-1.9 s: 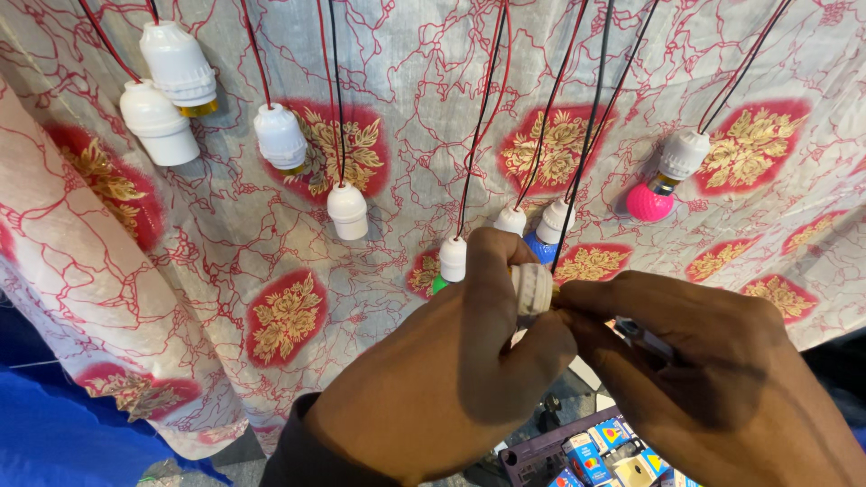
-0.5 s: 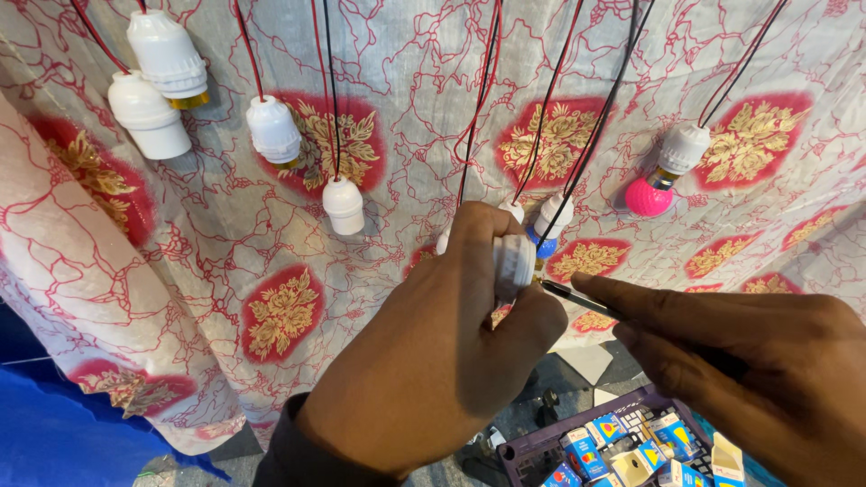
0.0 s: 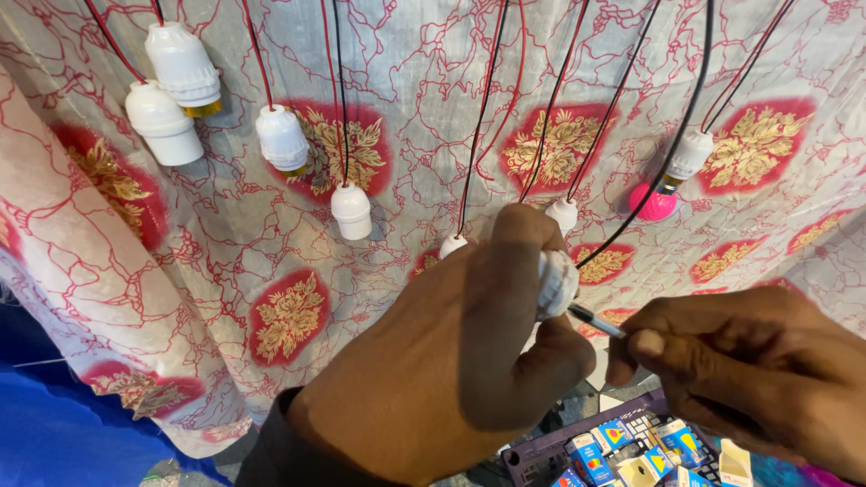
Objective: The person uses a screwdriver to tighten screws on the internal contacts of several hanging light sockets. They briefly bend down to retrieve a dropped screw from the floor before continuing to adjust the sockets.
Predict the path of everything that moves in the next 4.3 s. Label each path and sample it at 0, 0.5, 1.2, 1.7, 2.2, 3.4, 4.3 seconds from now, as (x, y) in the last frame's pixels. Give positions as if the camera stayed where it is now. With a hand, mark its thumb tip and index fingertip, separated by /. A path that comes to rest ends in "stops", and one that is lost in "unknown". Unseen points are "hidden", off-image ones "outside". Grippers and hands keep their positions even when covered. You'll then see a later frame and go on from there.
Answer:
screwdriver with red and black handle: (616, 331) (622, 347) (693, 374) (664, 344) (690, 360) (610, 329) (592, 302)
uncapped white light socket: (556, 284) (523, 284) (573, 280) (575, 274) (568, 279) (581, 283) (571, 263)
left hand: (563, 337)/(536, 250) (549, 332)/(513, 252) (608, 321)/(563, 246) (618, 316)/(564, 227) (611, 321)/(564, 238) (584, 338)/(579, 240) (584, 319)/(566, 228)
right hand: (642, 345)/(630, 362) (622, 364)/(609, 334) (649, 383)/(645, 324) (667, 374)/(648, 319) (649, 370)/(635, 308) (634, 327)/(624, 349) (614, 325)/(603, 309)

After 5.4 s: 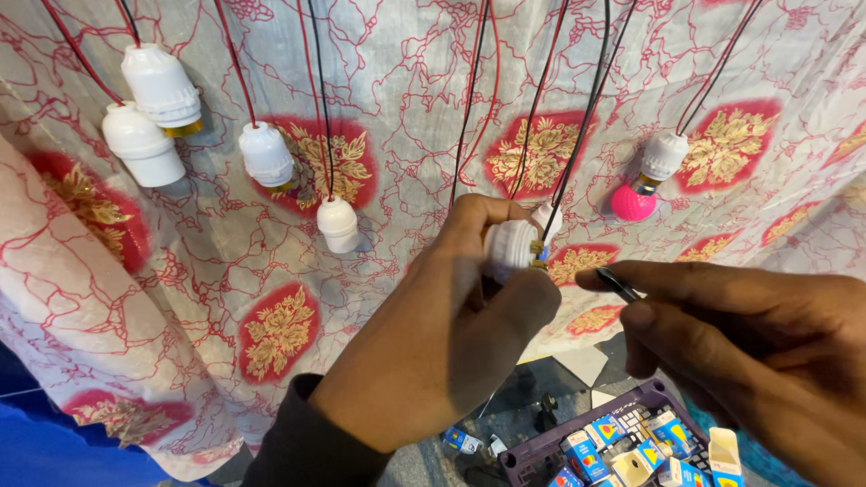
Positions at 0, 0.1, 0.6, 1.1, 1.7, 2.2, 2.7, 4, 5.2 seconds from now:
screwdriver with red and black handle: (622, 288) (609, 281) (612, 281) (612, 283) (583, 284) (567, 334) (642, 347) outside outside
uncapped white light socket: (513, 249) (516, 245) (551, 248) (575, 252) (571, 255) (533, 298) (539, 295) hidden hidden
left hand: (551, 285)/(528, 231) (550, 281)/(534, 233) (585, 288)/(561, 228) (620, 292)/(573, 225) (584, 317)/(575, 224) (551, 340)/(540, 271) (560, 318)/(540, 281) (467, 418)/(444, 397) outside
right hand: (646, 327)/(622, 290) (647, 330)/(620, 277) (648, 326)/(617, 270) (652, 318)/(628, 276) (609, 291)/(614, 323) (592, 338)/(578, 359) (598, 351)/(578, 320) outside outside

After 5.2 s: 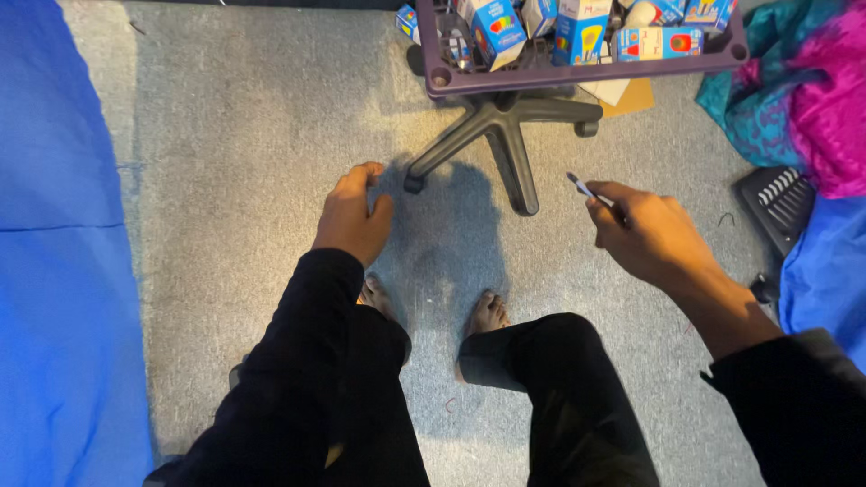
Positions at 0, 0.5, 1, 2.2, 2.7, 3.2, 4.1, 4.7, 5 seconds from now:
screwdriver with red and black handle: (602, 202) (536, 193) (529, 187) (522, 205) (488, 194) (454, 192) (452, 158) (471, 163) (497, 159)
tiny screw: hidden hidden hidden hidden hidden hidden hidden (440, 156) (460, 148)
left hand: (384, 198)/(377, 170) (422, 176)/(419, 162) (421, 187)/(401, 167) (397, 135)/(394, 122) unknown
right hand: (596, 207)/(590, 192) (525, 188)/(527, 189) (506, 204)/(541, 187) (504, 223)/(519, 212) (482, 202)/(494, 193) (455, 199)/(459, 203) (449, 162)/(454, 168) (453, 147)/(448, 148) (468, 146)/(463, 148)

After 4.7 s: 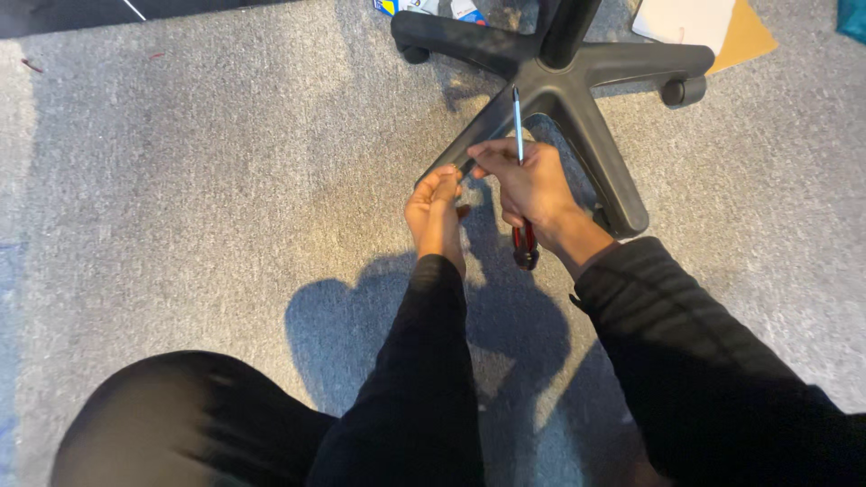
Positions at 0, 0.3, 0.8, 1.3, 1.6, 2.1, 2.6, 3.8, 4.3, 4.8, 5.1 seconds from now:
screwdriver with red and black handle: (521, 176) (606, 157) hidden hidden hidden hidden hidden hidden hidden hidden hidden
tiny screw: (460, 173) (507, 148) hidden hidden hidden hidden hidden hidden hidden hidden hidden
left hand: (448, 173)/(453, 172) (493, 149)/(500, 151) unknown
right hand: (482, 154)/(473, 157) (528, 140)/(517, 146) unknown

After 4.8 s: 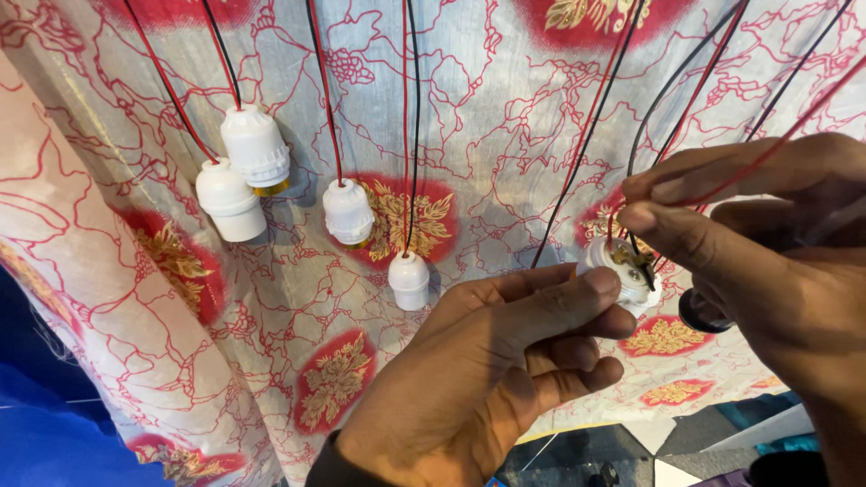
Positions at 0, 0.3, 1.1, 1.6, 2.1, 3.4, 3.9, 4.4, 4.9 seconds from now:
screwdriver with red and black handle: (710, 308) (708, 320) (709, 335) (713, 335) (713, 331) (787, 276) (798, 262) (796, 238) (761, 221)
uncapped white light socket: (620, 271) (617, 273) (623, 281) (632, 282) (624, 283) (615, 287) (610, 300) (610, 307) (598, 301)
loose red wire: (792, 129) (793, 136) (792, 138) (803, 121) (824, 129) (834, 128) (801, 118) (765, 131) (740, 152)
left hand: (594, 284)/(608, 296) (587, 286)/(605, 299) (601, 301)/(612, 312) (613, 303)/(620, 311) (607, 303)/(617, 316) (608, 315)/(608, 314) (620, 329)/(617, 328) (614, 335)/(616, 328) (590, 327)/(605, 330)
right hand: (646, 226)/(659, 196) (639, 229)/(646, 216) (664, 208)/(711, 195) (661, 215)/(716, 190) (647, 261)/(640, 230) (674, 240)/(697, 210) (671, 251)/(688, 231) (650, 266)/(671, 240) (637, 266)/(648, 246)

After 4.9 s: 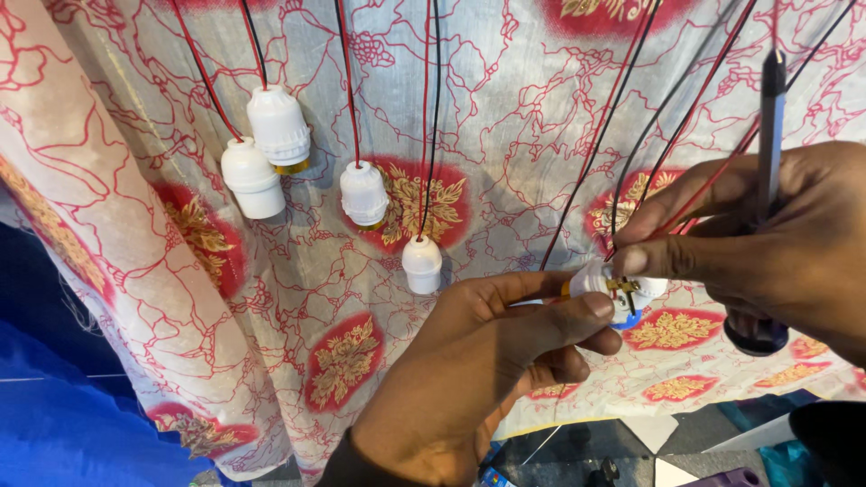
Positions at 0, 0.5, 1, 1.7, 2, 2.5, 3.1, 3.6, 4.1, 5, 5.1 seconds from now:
screwdriver with red and black handle: (766, 210) (756, 234) (759, 228) (763, 225) (781, 320) (832, 333) (748, 345) (707, 349) (737, 345) (846, 312) (859, 306)
uncapped white light socket: (601, 288) (611, 278) (616, 274) (621, 272) (607, 252) (597, 258) (595, 259) (594, 265) (592, 266) (614, 269) (620, 269)
loose red wire: (747, 138) (724, 116) (722, 110) (720, 108) (681, 118) stops
left hand: (593, 309)/(607, 314) (604, 298)/(613, 298) (608, 293)/(617, 298) (601, 287)/(612, 297) (578, 268)/(604, 276) (582, 274)/(608, 277) (586, 276)/(590, 272) (586, 283)/(597, 279) (588, 282)/(600, 287) (610, 281)/(615, 287) (619, 281)/(617, 287)
right hand: (641, 254)/(653, 235) (644, 237)/(645, 252) (648, 229)/(649, 239) (646, 230)/(643, 215) (753, 192)/(714, 204) (635, 314)/(647, 270) (622, 312)/(623, 272) (619, 327)/(631, 289) (622, 324)/(631, 291) (723, 252)/(701, 258) (737, 239)/(715, 249)

